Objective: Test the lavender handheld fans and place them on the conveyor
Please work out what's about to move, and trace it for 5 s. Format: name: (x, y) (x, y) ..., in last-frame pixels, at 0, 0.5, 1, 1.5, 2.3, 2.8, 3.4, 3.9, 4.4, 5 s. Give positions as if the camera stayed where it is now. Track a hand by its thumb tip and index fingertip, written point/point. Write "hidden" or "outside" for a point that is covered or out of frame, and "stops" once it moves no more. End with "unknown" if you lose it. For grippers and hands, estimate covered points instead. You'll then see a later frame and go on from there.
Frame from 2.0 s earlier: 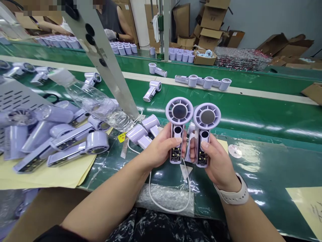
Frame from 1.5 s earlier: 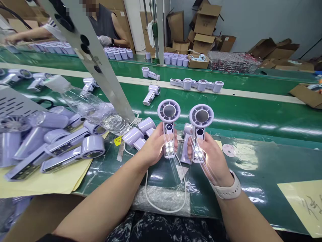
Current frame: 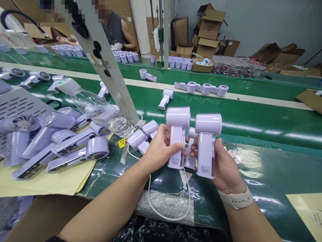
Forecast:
lavender handheld fan: (177, 134) (176, 139) (182, 137) (183, 136) (156, 158) (142, 170) hidden (277, 128) (311, 164) (280, 166)
lavender handheld fan: (207, 142) (206, 142) (214, 144) (212, 144) (228, 175) (297, 205) (255, 164) outside stops
lavender handheld fan: (191, 148) (191, 148) (191, 148) (191, 148) (191, 148) (191, 148) (191, 148) (167, 154) (149, 149) (156, 128)
lavender handheld fan: (166, 99) (166, 99) (166, 99) (166, 99) (166, 99) (166, 99) (166, 99) (166, 99) (166, 99) (187, 96)
left hand: (184, 141)/(176, 133) (171, 135)/(185, 141) (182, 134)/(185, 134) (185, 141)/(182, 131) unknown
right hand: (217, 135)/(195, 140) (212, 137)/(200, 142) (211, 145)/(207, 139) (222, 137)/(210, 132) (209, 184)/(219, 140) (280, 206)/(265, 148) (244, 157)/(257, 135) (259, 138)/(261, 132) (308, 172)/(301, 168) (186, 106)/(186, 105)

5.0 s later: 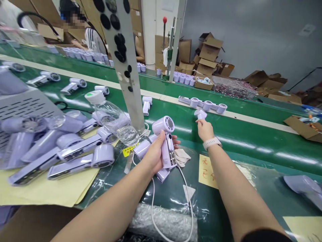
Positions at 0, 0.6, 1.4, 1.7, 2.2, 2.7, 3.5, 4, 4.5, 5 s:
lavender handheld fan: (166, 140) (175, 149) (162, 140) (159, 141) (159, 144) (158, 145) (156, 146) (156, 147) (178, 137) (186, 146)
lavender handheld fan: (201, 116) (196, 154) (178, 146) (173, 145) (166, 143) (162, 137) (174, 136) (177, 135) (226, 148) (218, 149)
white charging cable: (174, 240) (174, 240) (176, 241) outside outside (148, 229) (149, 215) (150, 218) (177, 241) (177, 241)
left hand: (165, 127)/(175, 136) (173, 139)/(180, 147) (141, 126)/(167, 138) (140, 127)/(165, 140) (145, 138)/(168, 145) (141, 138)/(168, 147) (135, 141)/(166, 149) (131, 141)/(163, 143) (176, 141)/(181, 141) (194, 162)/(188, 149)
right hand: (191, 120)/(191, 119) (189, 156)/(189, 150) (175, 173)/(173, 172) (171, 175)/(169, 184) (173, 171)/(170, 185) (172, 171)/(168, 188) (176, 169)/(174, 187) (181, 173)/(178, 188) (201, 163)/(201, 151) (205, 160)/(199, 154)

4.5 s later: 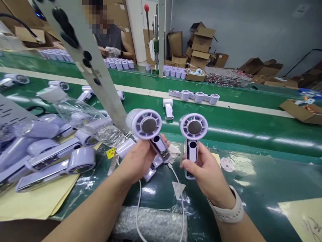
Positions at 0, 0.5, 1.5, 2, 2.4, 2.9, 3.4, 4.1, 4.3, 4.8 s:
lavender handheld fan: (151, 134) (161, 144) (163, 144) (161, 144) (158, 150) (165, 164) (175, 176) (161, 164) (159, 155) (160, 146)
lavender handheld fan: (192, 142) (192, 145) (190, 147) (191, 146) (174, 150) (180, 171) (186, 188) (179, 167) (181, 147) (184, 151)
small whitish wiping cloth: (174, 151) hidden hidden hidden hidden (194, 144) (200, 153) hidden hidden hidden
left hand: (151, 140)/(163, 139) (172, 161)/(170, 146) (171, 153)/(168, 150) (171, 152)/(170, 148) (148, 138)/(166, 152) (156, 147)/(172, 172) (170, 157)/(179, 189) (154, 151)/(170, 175) (157, 154)/(171, 158) (160, 148)/(169, 137)
right hand: (183, 161)/(185, 147) (187, 157)/(183, 151) (186, 153)/(183, 154) (187, 151)/(185, 152) (183, 150)/(176, 147) (189, 148)/(190, 134) (204, 147)/(191, 137) (197, 140)/(204, 128) (180, 154)/(178, 141) (186, 149)/(181, 145)

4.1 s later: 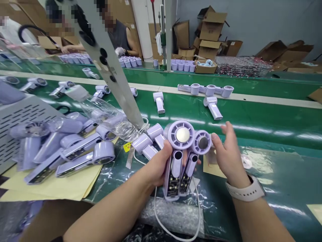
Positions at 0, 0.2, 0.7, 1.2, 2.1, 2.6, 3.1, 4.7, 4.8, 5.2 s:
lavender handheld fan: (176, 156) (174, 147) (174, 138) (176, 145) (184, 146) (183, 179) (137, 176) hidden hidden hidden
lavender handheld fan: (194, 159) (194, 140) (198, 143) (208, 148) (208, 148) (226, 174) outside hidden hidden hidden
lavender handheld fan: (213, 107) (213, 107) (213, 107) (213, 107) (213, 107) (213, 107) (213, 107) (203, 101) (198, 101) (188, 138)
lavender handheld fan: (159, 101) (159, 101) (159, 101) (159, 101) (159, 101) (159, 101) (159, 101) (192, 103) (188, 105) (175, 134)
left hand: (170, 143)/(185, 167) (174, 146)/(185, 151) (175, 140)/(181, 130) (182, 150)/(182, 137) (186, 145)/(184, 135) (183, 174)/(175, 149) (131, 172)/(148, 127) (188, 146)/(190, 139) (180, 130)/(181, 126) (162, 127)/(179, 126)
right hand: (211, 133)/(218, 121) (194, 146)/(190, 134) (200, 141)/(194, 138) (216, 139)/(202, 147) (210, 144)/(205, 133) (213, 188)/(226, 144) outside/(308, 142) (193, 110)/(198, 107) (186, 117)/(191, 114) (191, 141)/(186, 134)

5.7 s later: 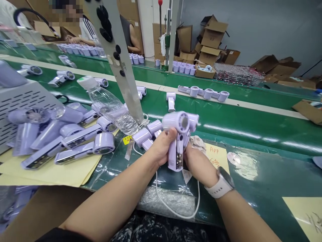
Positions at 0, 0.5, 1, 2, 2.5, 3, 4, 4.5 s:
lavender handheld fan: (190, 129) (171, 116) (166, 118) (168, 120) (215, 134) (217, 135) (204, 138) (204, 136)
lavender handheld fan: (177, 138) (155, 125) (152, 127) (152, 131) (165, 130) (177, 129) (177, 129) (183, 132)
white charging cable: (181, 198) (170, 219) (163, 223) (164, 222) (176, 214) stops
left hand: (172, 129)/(183, 133) (138, 110)/(163, 125) (132, 115)/(161, 128) (130, 123)/(164, 132) unknown

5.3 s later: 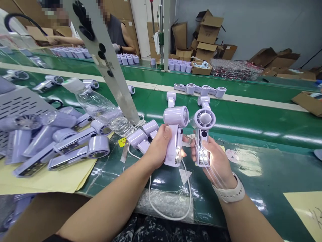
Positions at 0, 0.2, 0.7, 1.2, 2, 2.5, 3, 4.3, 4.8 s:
lavender handheld fan: (203, 134) (205, 135) (207, 139) (210, 143) (218, 141) (223, 168) (301, 191) outside outside
lavender handheld fan: (175, 133) (177, 134) (184, 134) (177, 136) (190, 137) (181, 167) (149, 157) (315, 158) (315, 158)
lavender handheld fan: (204, 102) (204, 102) (204, 102) (204, 102) (204, 102) (204, 102) (204, 102) (235, 106) (180, 112)
lavender handheld fan: (171, 99) (171, 99) (171, 99) (171, 99) (171, 99) (171, 99) (171, 99) (171, 99) (164, 122)
left hand: (175, 126)/(175, 129) (172, 127)/(172, 129) (177, 136)/(177, 129) (179, 137)/(181, 131) (189, 156)/(189, 138) (184, 163)/(182, 142) (151, 143)/(143, 113) (183, 145)/(187, 138) (166, 119)/(176, 121)
right hand: (200, 139)/(197, 141) (208, 133)/(197, 140) (210, 136)/(199, 135) (219, 135)/(207, 138) (212, 147)/(212, 129) (209, 184)/(228, 137) outside/(299, 169) (220, 104)/(221, 101) (176, 139)/(178, 125)

